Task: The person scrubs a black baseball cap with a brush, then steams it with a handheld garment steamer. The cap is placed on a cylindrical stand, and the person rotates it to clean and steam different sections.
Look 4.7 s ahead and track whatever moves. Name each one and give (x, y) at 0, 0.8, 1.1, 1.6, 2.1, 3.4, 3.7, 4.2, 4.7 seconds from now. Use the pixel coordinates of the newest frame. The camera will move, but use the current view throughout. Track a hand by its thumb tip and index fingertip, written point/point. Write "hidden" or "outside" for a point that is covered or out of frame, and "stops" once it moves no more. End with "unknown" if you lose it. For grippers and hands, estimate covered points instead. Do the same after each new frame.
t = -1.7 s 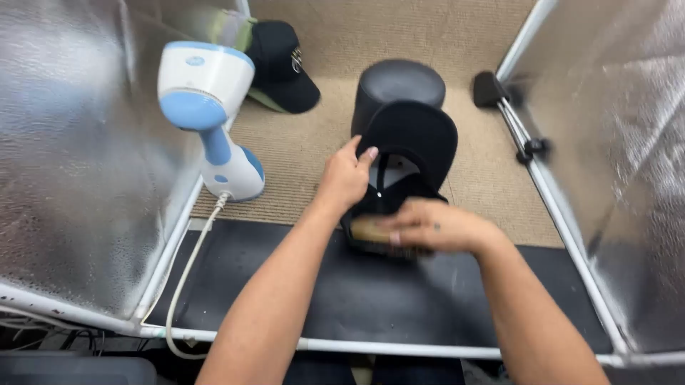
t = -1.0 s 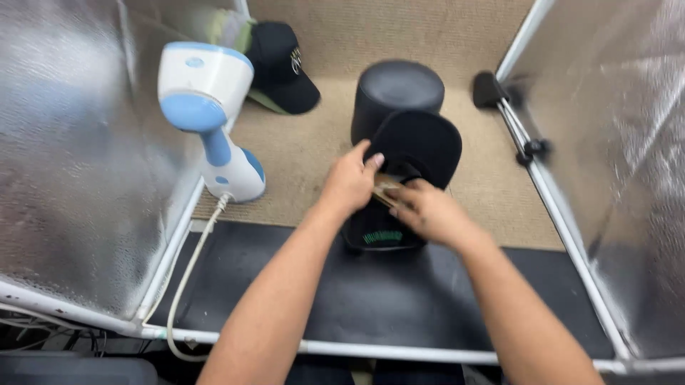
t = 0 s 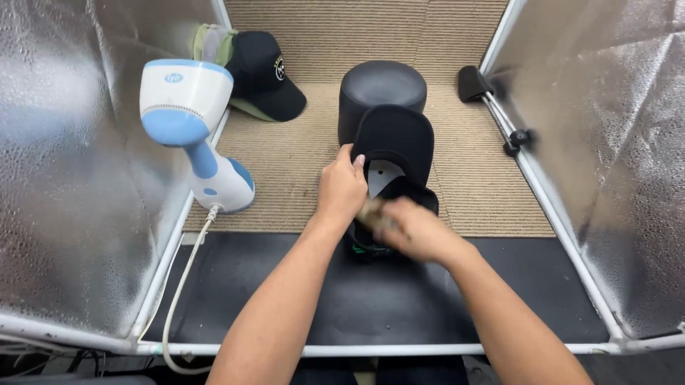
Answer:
black baseball cap with eagle logo: (393, 180) (390, 177) (388, 176) (385, 176) (377, 173) (373, 209) (369, 203) (378, 209) (382, 211)
wooden bristle brush: (379, 219) (372, 231) (380, 233) (378, 201) (386, 242) (380, 158) (403, 141) (389, 183) (384, 212)
left hand: (359, 156)/(352, 147) (374, 154)/(381, 135) (373, 151)/(377, 129) (377, 152)/(379, 138) (355, 140)/(356, 126) (340, 212)/(319, 189) (349, 221)/(347, 215) (360, 234)/(357, 222) (361, 235)/(355, 224)
right hand: (378, 234)/(377, 217) (378, 237)/(375, 231) (386, 242)/(378, 231) (383, 229)/(380, 213) (400, 242)/(379, 229) (388, 182)/(385, 154) (411, 165)/(414, 142) (391, 200)/(389, 186) (390, 221)/(392, 214)

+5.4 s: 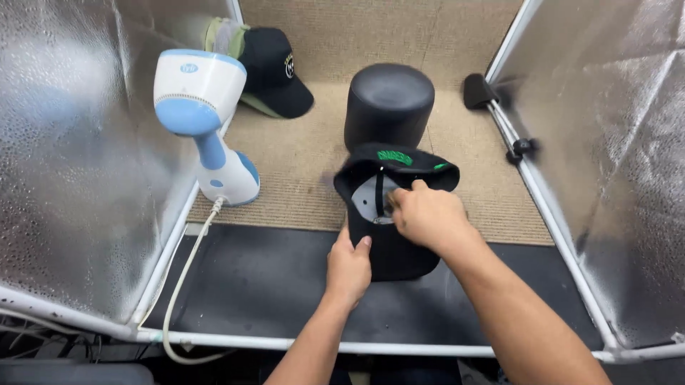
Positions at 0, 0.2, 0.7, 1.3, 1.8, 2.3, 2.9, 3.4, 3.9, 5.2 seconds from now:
black baseball cap with eagle logo: (392, 210) (383, 209) (398, 213) (395, 209) (385, 207) (379, 200) (384, 206) (374, 200) (385, 201) (393, 218)
wooden bristle brush: (394, 201) (383, 229) (376, 219) (454, 175) (444, 203) (408, 206) (424, 205) (409, 215) (415, 202) (411, 209)
left hand: (367, 235)/(354, 215) (359, 234)/(346, 214) (365, 235)/(355, 209) (354, 233)/(348, 212) (360, 250)/(347, 217) (359, 244)/(343, 212) (353, 240)/(343, 211) (352, 241)/(337, 208) (359, 245)/(345, 210) (348, 201)/(343, 187)
right hand: (398, 211)/(399, 205) (385, 222)/(384, 223) (381, 219)/(379, 212) (456, 192)/(464, 155) (439, 226)/(436, 202) (405, 239)/(400, 218) (420, 238)/(417, 214) (411, 247)/(403, 227) (412, 235)/(409, 212) (414, 239)/(414, 208)

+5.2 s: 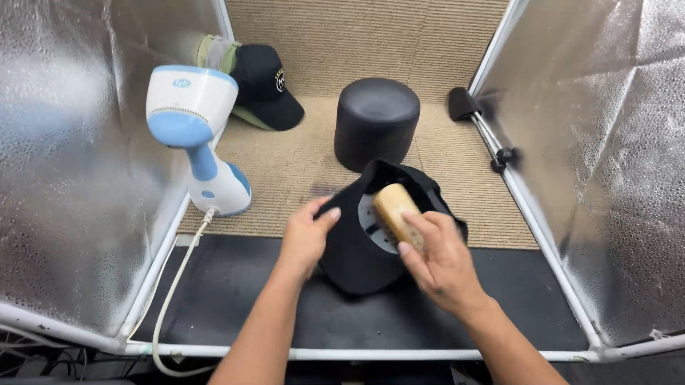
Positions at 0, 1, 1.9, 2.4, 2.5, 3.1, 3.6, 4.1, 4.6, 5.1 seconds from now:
black baseball cap with eagle logo: (383, 227) (390, 235) (397, 232) (413, 221) (407, 224) (411, 224) (361, 216) (373, 227) (348, 214) (390, 214)
wooden bristle brush: (400, 217) (365, 164) (354, 180) (327, 244) (341, 204) (337, 239) (384, 200) (406, 229) (481, 247) (491, 226)
left hand: (339, 211)/(334, 197) (359, 269)/(355, 257) (365, 271)/(359, 255) (366, 270)/(359, 251) (366, 268)/(358, 253) (365, 271)/(356, 255) (347, 263)/(329, 240) (348, 273)/(335, 253) (319, 256)/(304, 232) (336, 275)/(363, 249)
right hand: (404, 246)/(403, 216) (373, 194)/(365, 170) (370, 205)/(354, 190) (344, 264)/(332, 249) (356, 227)/(345, 212) (362, 259)/(348, 241) (390, 225)/(390, 205) (413, 247)/(420, 235) (501, 246)/(491, 246) (447, 166)/(410, 171)

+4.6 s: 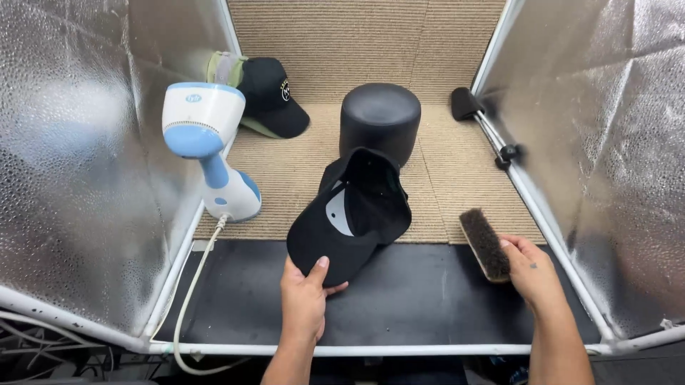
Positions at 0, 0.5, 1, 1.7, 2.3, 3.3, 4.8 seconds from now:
black baseball cap with eagle logo: (351, 217) (391, 214) (384, 176) (383, 105) (381, 125) (379, 174) (381, 182)
wooden bristle brush: (485, 245) (472, 214) stops
left hand: (324, 258)/(310, 235) (340, 276)/(365, 250) (328, 148)/(333, 139) (360, 72)/(355, 64) (349, 93)/(352, 83) (326, 147)/(328, 130) (342, 226)/(340, 227)
right hand: (504, 243)/(495, 244) (446, 167)/(410, 173) (427, 125)/(428, 137) (409, 63)/(410, 58) (406, 74)/(406, 75) (415, 148)/(406, 157) (364, 122)/(363, 130)

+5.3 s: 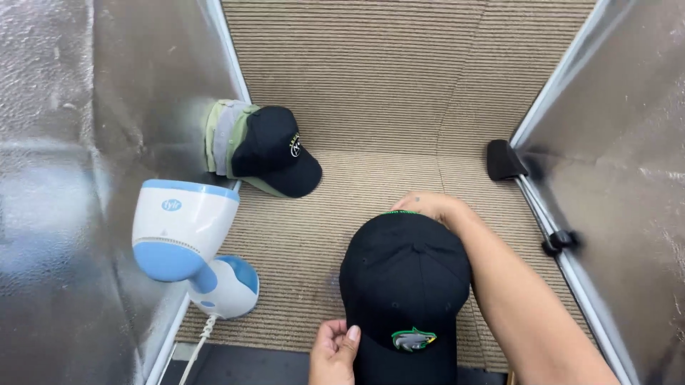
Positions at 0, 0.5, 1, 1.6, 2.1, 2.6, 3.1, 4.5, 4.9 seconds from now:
black baseball cap with eagle logo: (405, 294) (402, 310) (400, 308) (401, 307) (401, 292) (412, 310) (406, 313) stops
wooden bristle brush: outside outside outside outside outside outside (531, 298) hidden (416, 233)
left hand: (355, 327)/(353, 330) (351, 325)/(352, 323) (342, 313)/(340, 312) (366, 229)/(363, 230) (367, 225)/(370, 232) (367, 311)/(361, 289) (439, 327)/(420, 292) stops
right hand: (393, 221)/(390, 228) (464, 272)/(457, 256) (456, 264)/(458, 257) (430, 231)/(425, 226) (436, 224)/(433, 222) (515, 332)/(547, 316) (555, 317)/(584, 328) (435, 224)/(426, 230) (434, 244)/(424, 218)

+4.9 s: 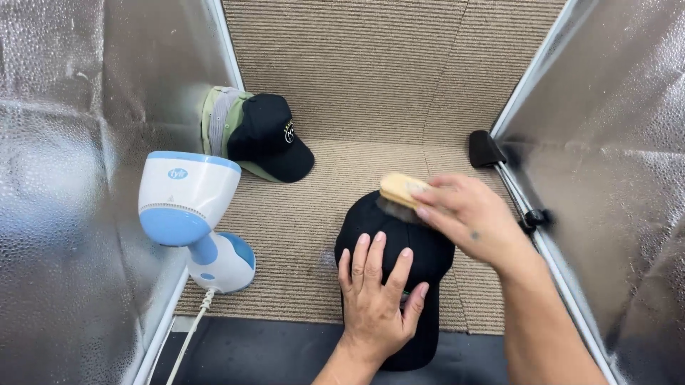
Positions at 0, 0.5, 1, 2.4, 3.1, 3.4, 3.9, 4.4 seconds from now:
wooden bristle brush: (408, 197) (385, 197) (424, 189) (419, 186) (420, 217) (463, 269) (459, 252) (404, 225)
left hand: (425, 285)/(408, 250) (425, 285)/(408, 251) (426, 286)/(410, 251) (426, 285)/(410, 252) (423, 289)/(410, 253) (424, 285)/(408, 252) (423, 286)/(406, 253) (416, 230)/(369, 194)
right hand: (423, 212)/(414, 191) (393, 203)/(386, 192) (430, 194)/(427, 181) (425, 182)/(418, 177) (417, 237)/(411, 214) (464, 255)/(460, 249) (455, 240)/(438, 233) (399, 264)/(426, 222)

